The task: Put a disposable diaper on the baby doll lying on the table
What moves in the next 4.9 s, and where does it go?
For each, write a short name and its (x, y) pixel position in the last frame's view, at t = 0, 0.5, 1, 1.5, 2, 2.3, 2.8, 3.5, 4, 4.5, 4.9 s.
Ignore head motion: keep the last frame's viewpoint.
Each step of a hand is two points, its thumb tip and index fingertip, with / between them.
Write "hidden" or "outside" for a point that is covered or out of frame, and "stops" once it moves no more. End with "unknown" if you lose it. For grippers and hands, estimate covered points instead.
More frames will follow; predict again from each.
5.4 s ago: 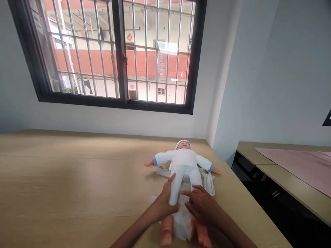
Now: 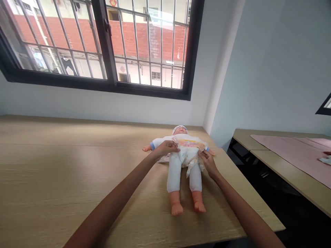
white disposable diaper: (186, 152) (189, 152) (190, 153) (185, 151) (184, 152) (188, 154) (188, 155) (188, 155) (189, 155) (189, 156) (189, 158)
left hand: (182, 151)/(176, 151) (184, 153)/(181, 150) (182, 154)/(178, 150) (174, 147)/(171, 146) unknown
right hand: (198, 152)/(196, 149) (199, 152)/(198, 152) (201, 150)/(201, 153) (199, 151)/(200, 149) (196, 154)/(194, 147) (193, 156)/(192, 147) (194, 158)/(193, 147) (194, 157)/(193, 148) (195, 155)/(194, 155) stops

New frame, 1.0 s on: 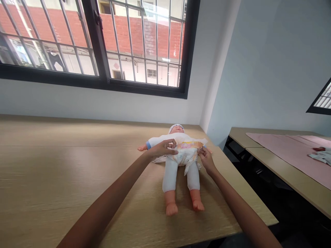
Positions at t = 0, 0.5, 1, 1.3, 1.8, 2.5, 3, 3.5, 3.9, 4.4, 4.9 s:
left hand: (179, 153)/(174, 149) (170, 146)/(167, 145) unknown
right hand: (197, 149)/(197, 151) (196, 149)/(196, 148) (193, 153)/(190, 145) (190, 155)/(188, 146) (190, 157)/(189, 145) (191, 156)/(189, 147) (192, 154)/(190, 154) (190, 155)/(188, 155) (191, 155)/(189, 155) stops

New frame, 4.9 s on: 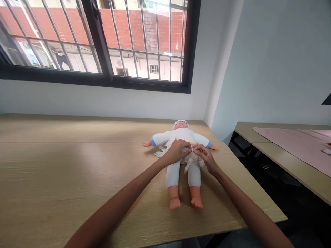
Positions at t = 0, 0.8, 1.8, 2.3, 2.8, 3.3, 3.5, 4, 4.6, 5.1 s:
left hand: (192, 150)/(191, 151) (189, 148)/(189, 151) (189, 145)/(187, 150) (188, 146)/(188, 146) (183, 151)/(187, 143) (196, 160)/(198, 145) (195, 162)/(199, 147) stops
right hand: (196, 151)/(195, 152) (199, 148)/(198, 155) (202, 145)/(197, 149) (196, 151)/(191, 146) (196, 150)/(195, 141) (201, 165)/(199, 161) (200, 156)/(200, 157) (205, 148)/(204, 150) (202, 157)/(204, 153) (199, 161)/(195, 155)

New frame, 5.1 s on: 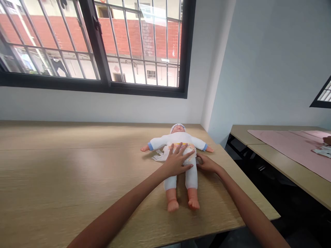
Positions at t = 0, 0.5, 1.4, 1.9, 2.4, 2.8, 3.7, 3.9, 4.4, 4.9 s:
white disposable diaper: (186, 152) (186, 150) (177, 150) (175, 150) stops
left hand: (192, 165)/(195, 151) (190, 161)/(194, 151) (200, 155)/(199, 152) (195, 151)/(195, 152) stops
right hand: (196, 164)/(192, 158) (198, 156)/(197, 150) (204, 148)/(204, 144) (203, 147)/(203, 145) (202, 148)/(202, 145) (203, 148)/(202, 144) (202, 150)/(202, 145) stops

